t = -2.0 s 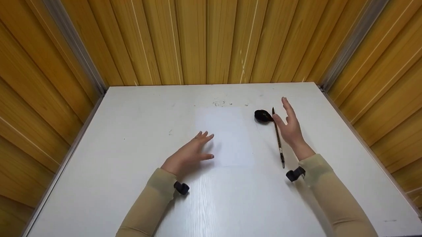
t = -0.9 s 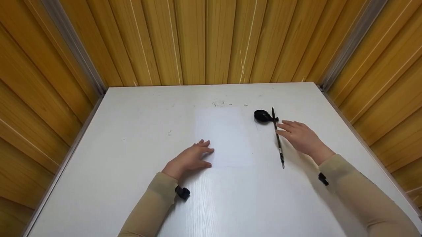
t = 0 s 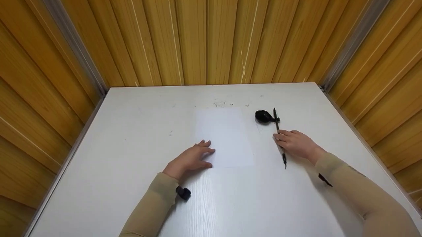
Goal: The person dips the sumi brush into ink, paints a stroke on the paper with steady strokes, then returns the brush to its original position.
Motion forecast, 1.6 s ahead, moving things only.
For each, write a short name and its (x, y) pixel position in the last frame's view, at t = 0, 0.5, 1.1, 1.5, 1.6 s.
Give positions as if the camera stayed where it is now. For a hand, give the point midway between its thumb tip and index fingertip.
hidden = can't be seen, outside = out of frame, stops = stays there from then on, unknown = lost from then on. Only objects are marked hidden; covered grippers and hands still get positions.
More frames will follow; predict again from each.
long dark sumi brush: (280, 138) (282, 130) (294, 103) (307, 104) (306, 109)
right hand: (284, 143) (286, 136) (295, 103) (318, 104) (317, 109)

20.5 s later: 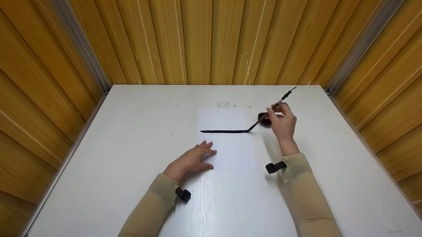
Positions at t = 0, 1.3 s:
right hand: (273, 110) (281, 106)

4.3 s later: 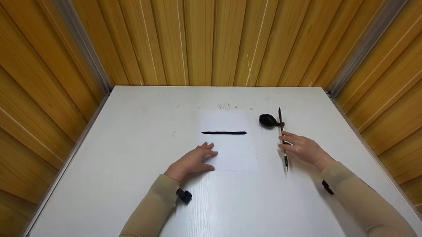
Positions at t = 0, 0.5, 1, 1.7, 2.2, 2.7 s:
right hand: (287, 148) (287, 149) (287, 150) (288, 149) (287, 148) (283, 140)

